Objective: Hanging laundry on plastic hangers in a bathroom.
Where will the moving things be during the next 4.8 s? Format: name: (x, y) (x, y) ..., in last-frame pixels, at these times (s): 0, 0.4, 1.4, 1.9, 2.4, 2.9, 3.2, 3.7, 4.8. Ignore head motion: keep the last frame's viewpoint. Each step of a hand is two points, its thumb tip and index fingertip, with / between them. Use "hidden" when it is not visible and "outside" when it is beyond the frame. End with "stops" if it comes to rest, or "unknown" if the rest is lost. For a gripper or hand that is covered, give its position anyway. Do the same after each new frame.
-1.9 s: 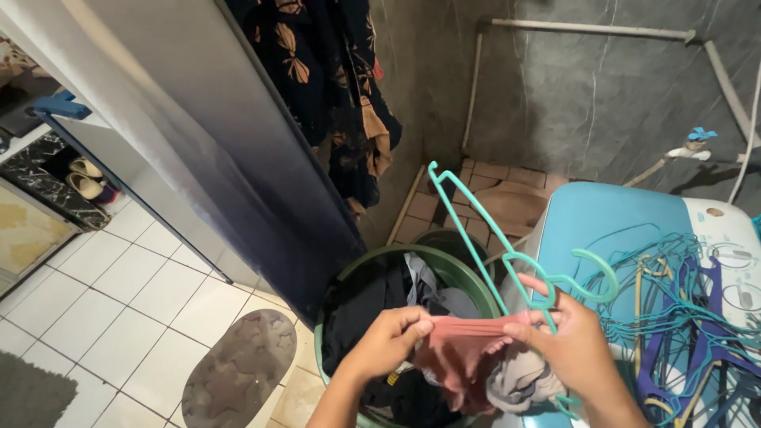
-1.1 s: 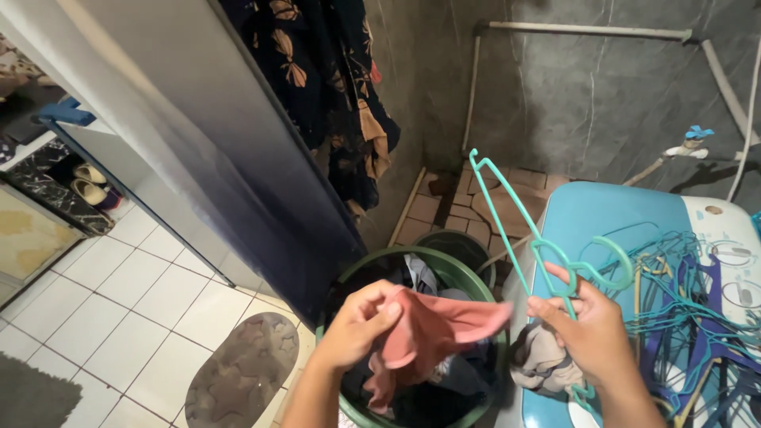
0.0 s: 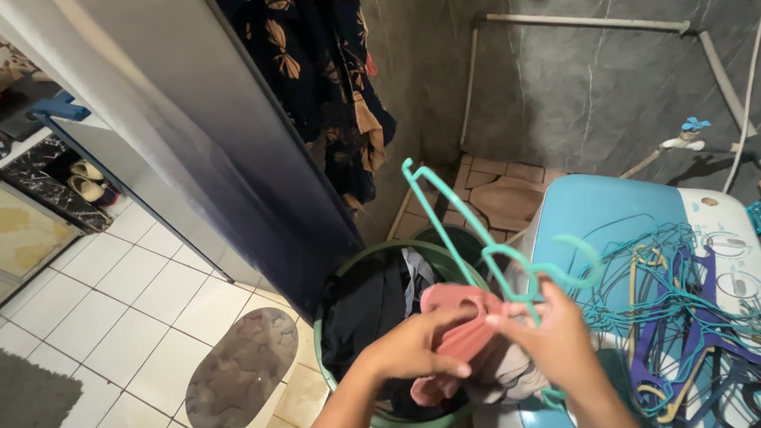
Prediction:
mint green plastic hanger: (509, 262) (551, 242) (528, 254) (525, 261) (504, 276) (501, 311) (505, 312) (494, 323) (527, 303)
pink underwear: (458, 333) (463, 346) (456, 319) (433, 301) (438, 290) (431, 315) (426, 328) (437, 282) (416, 327)
beige underwear with grey trim: (514, 374) (544, 359) (525, 359) (536, 370) (523, 379) (545, 384) (555, 392) (551, 393) (560, 379)
left hand: (465, 369)/(464, 300) (429, 364)/(412, 369) (425, 281)/(439, 284) (426, 291)/(421, 260) (431, 270)/(419, 264) (423, 263)/(414, 239) (417, 287)/(427, 284) (416, 266)/(435, 209) (398, 275)/(404, 274)
right hand: (492, 323)/(507, 276) (532, 296)/(549, 253) (515, 308)/(523, 267) (538, 290)/(523, 273) (528, 304)/(505, 294) (528, 339)/(506, 326) (531, 341)/(511, 326) (527, 347)/(507, 332) (555, 327)/(544, 322)

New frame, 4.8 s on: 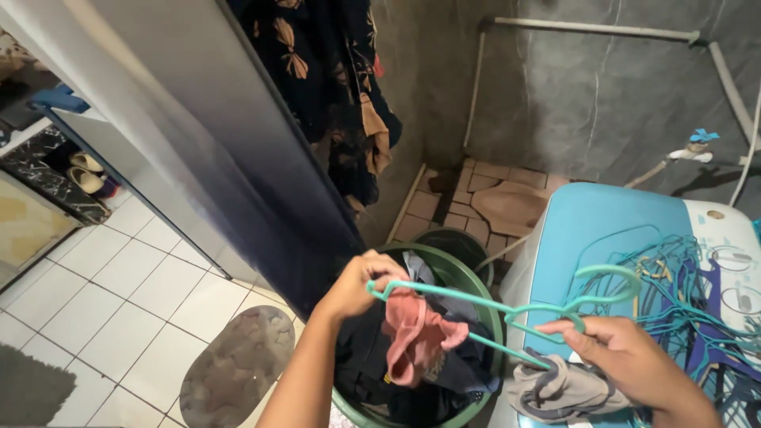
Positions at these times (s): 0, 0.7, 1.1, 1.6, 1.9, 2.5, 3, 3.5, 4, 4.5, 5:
mint green plastic hanger: (529, 311) (520, 308) (508, 287) (521, 277) (514, 285) (524, 295) (539, 304) (527, 321) (534, 302) (529, 276) (523, 264)
pink underwear: (416, 333) (412, 307) (422, 288) (411, 274) (433, 311) (422, 321) (429, 318) (421, 337) (427, 315) (432, 279) (464, 243)
beige underwear with grey trim: (561, 390) (560, 400) (539, 393) (529, 387) (541, 399) (555, 403) (560, 401) (553, 404) (559, 406) (544, 386) (527, 350)
left hand: (399, 279)/(405, 279) (388, 284)/(377, 292) (438, 304)/(441, 308) (367, 253)/(375, 263) (422, 284)/(426, 302) (401, 292)/(413, 265) (375, 277)/(393, 276) (388, 250)/(391, 250) (355, 247)/(362, 250) (402, 269)/(394, 256) (429, 360)/(420, 365)
right hand: (557, 337)/(545, 331) (553, 339)/(535, 330) (530, 319)/(514, 310) (544, 312)/(527, 303) (536, 317)/(518, 312) (557, 325)/(536, 322) (575, 335)/(552, 330) (557, 351)/(539, 343) (566, 337)/(542, 329) (555, 311)/(536, 305) (535, 294)/(526, 284)

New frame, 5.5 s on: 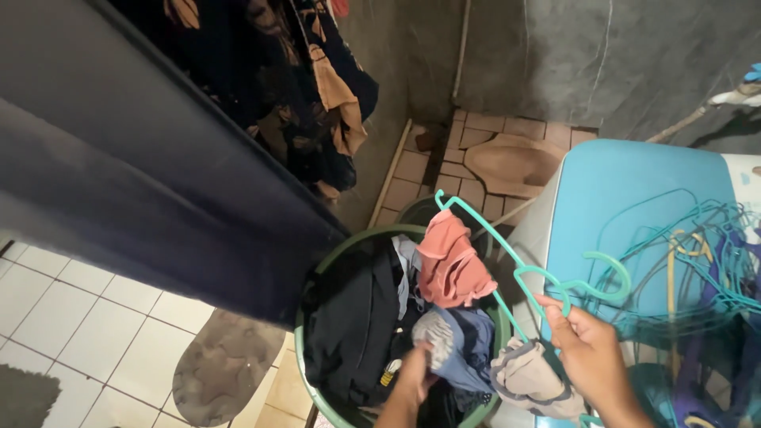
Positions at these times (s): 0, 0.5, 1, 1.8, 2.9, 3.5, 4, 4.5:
mint green plastic hanger: (535, 273) (554, 265) (547, 291) (523, 295) (536, 273) (529, 272) (523, 269) (517, 274)
pink underwear: (452, 264) (471, 234) (455, 266) (446, 267) (437, 248) (429, 240) (431, 250) (431, 229)
beige underwear with grey trim: (533, 378) (538, 375) (522, 389) (500, 368) (538, 419) outside stops
maroon underwear: hidden (431, 339) (431, 339) (411, 326) (449, 398) (478, 367) (492, 381) (458, 383)
blue and white patterned bra: (452, 345) (364, 301) (359, 328) stops
left hand: (429, 344)/(435, 343) (344, 296)/(349, 301) (415, 383)/(418, 374) (412, 353)/(411, 346) (461, 318)/(462, 338) (482, 340)/(481, 302) (491, 396)/(467, 388) (470, 354)/(466, 286)
right hand: (551, 311)/(537, 296) (568, 307)/(554, 291) (561, 330)/(546, 316) (536, 334)/(529, 321) (551, 324)/(531, 300) (521, 345)/(529, 319) (511, 342)/(526, 323) (516, 333)/(518, 321)

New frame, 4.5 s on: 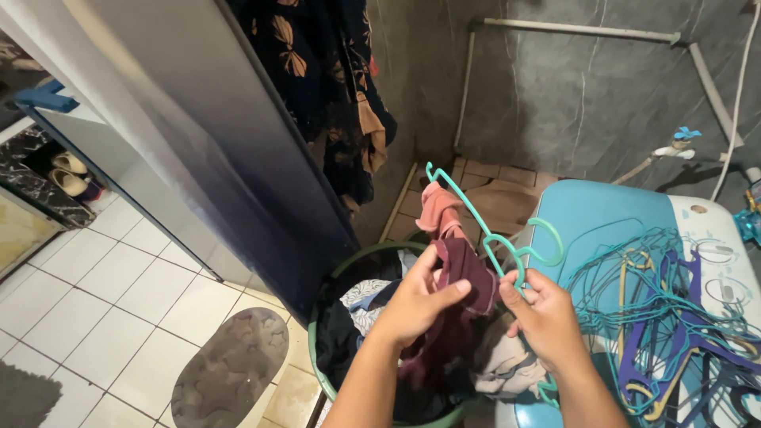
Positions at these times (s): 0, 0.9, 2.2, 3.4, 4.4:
mint green plastic hanger: (502, 246) (511, 238) (545, 235) (492, 279) (522, 274)
pink underwear: (440, 212) (456, 219) (485, 214) (397, 298) (432, 291)
beige underwear with grey trim: (509, 363) (517, 357) (537, 351) (523, 380) (541, 372)
maroon underwear: (458, 297) (464, 320) (434, 335) (443, 382) (377, 335)
left hand: (467, 286)/(465, 244) (448, 278)/(456, 276) (348, 350)/(346, 349) (485, 316)/(488, 314) (365, 265)/(366, 258)
right hand: (500, 288)/(503, 283) (501, 290)/(511, 279) (532, 292)/(543, 276) (526, 308)/(501, 308) (553, 303)/(532, 305)

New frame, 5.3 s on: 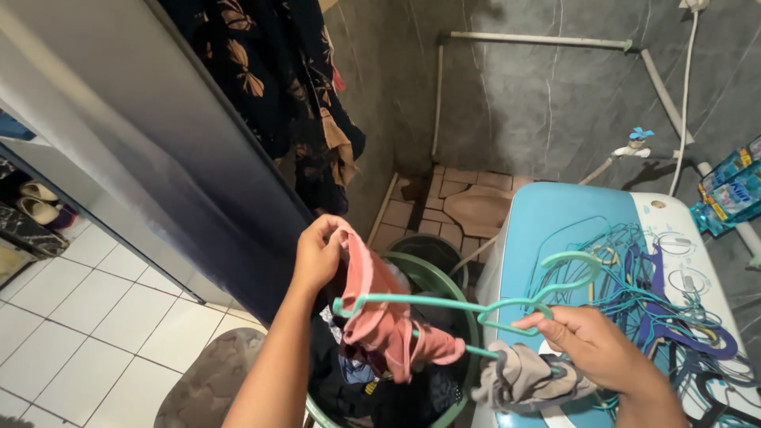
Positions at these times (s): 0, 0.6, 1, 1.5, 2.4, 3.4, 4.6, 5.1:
mint green plastic hanger: (505, 307) (498, 268) (508, 253) (476, 270) (467, 267) (533, 240) (490, 256) (498, 252)
pink underwear: (386, 315) (413, 286) (403, 264) (380, 263) (405, 257) (469, 220) (416, 238) (413, 225)
beige underwear with grey trim: (529, 378) (522, 345) (507, 355) (501, 366) (521, 381) (525, 353) (502, 374) (506, 372)
maroon underwear: (363, 354) (363, 354) (363, 354) (407, 360) (451, 354) (399, 371) (452, 340) (450, 318)
left hand: (344, 230)/(348, 232) (375, 270)/(369, 267) (345, 264)/(343, 261) (426, 301)/(428, 282) (473, 342)/(485, 291) (400, 355)/(391, 358) (474, 322)/(449, 279) (433, 319)/(415, 275)
right hand: (538, 326)/(522, 328) (529, 293)/(513, 293) (536, 285)/(517, 283) (501, 298)/(488, 298) (473, 319)/(474, 294) (527, 299)/(532, 266) (486, 324)/(495, 299) (495, 320)/(505, 297)

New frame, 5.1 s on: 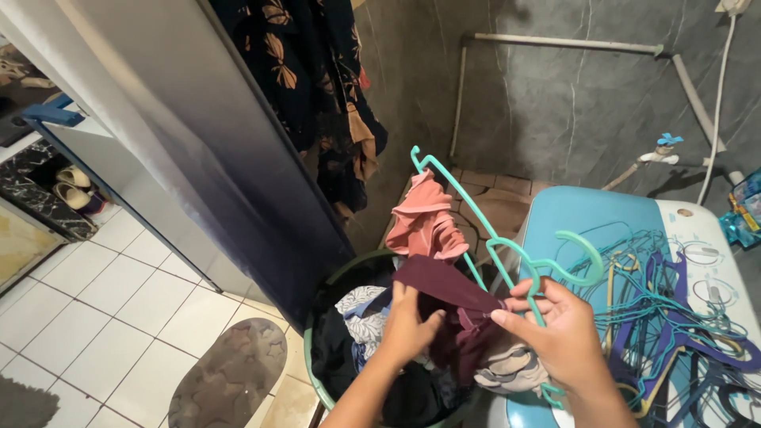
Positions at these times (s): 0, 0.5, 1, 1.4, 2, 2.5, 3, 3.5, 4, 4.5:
mint green plastic hanger: (509, 250) (536, 242) (517, 251) (493, 271) (494, 289) (487, 281) (483, 282) (480, 267) (496, 257) (541, 238)
pink underwear: (426, 220) (451, 219) (439, 239) (432, 275) (425, 315) (414, 297) (393, 271) (402, 251) (403, 249) (473, 208)
beige underwear with grey trim: (511, 369) (517, 368) (537, 371) (529, 383) (541, 380) (530, 374) (520, 373) (510, 372) (519, 368) (524, 352)
maroon underwear: (458, 311) (441, 327) (495, 363) (465, 351) (369, 356) (389, 343) (416, 361) (427, 331) (462, 339) (446, 317)
left hand: (441, 314)/(425, 270) (372, 296)/(315, 284) (483, 347)/(475, 345) (482, 339)/(484, 329) (407, 300)/(404, 263) (376, 265)/(365, 266) (460, 295)/(438, 289) (455, 305)/(454, 268) (444, 347)/(451, 304) (379, 320)/(377, 311)
right hand: (503, 317)/(514, 295) (529, 318)/(540, 293) (512, 319)/(521, 296) (515, 311)/(506, 301) (522, 311)/(513, 309) (511, 307)/(502, 301) (509, 309)/(498, 299) (492, 310)/(491, 305) (500, 316)/(508, 300) (532, 301)/(544, 284)

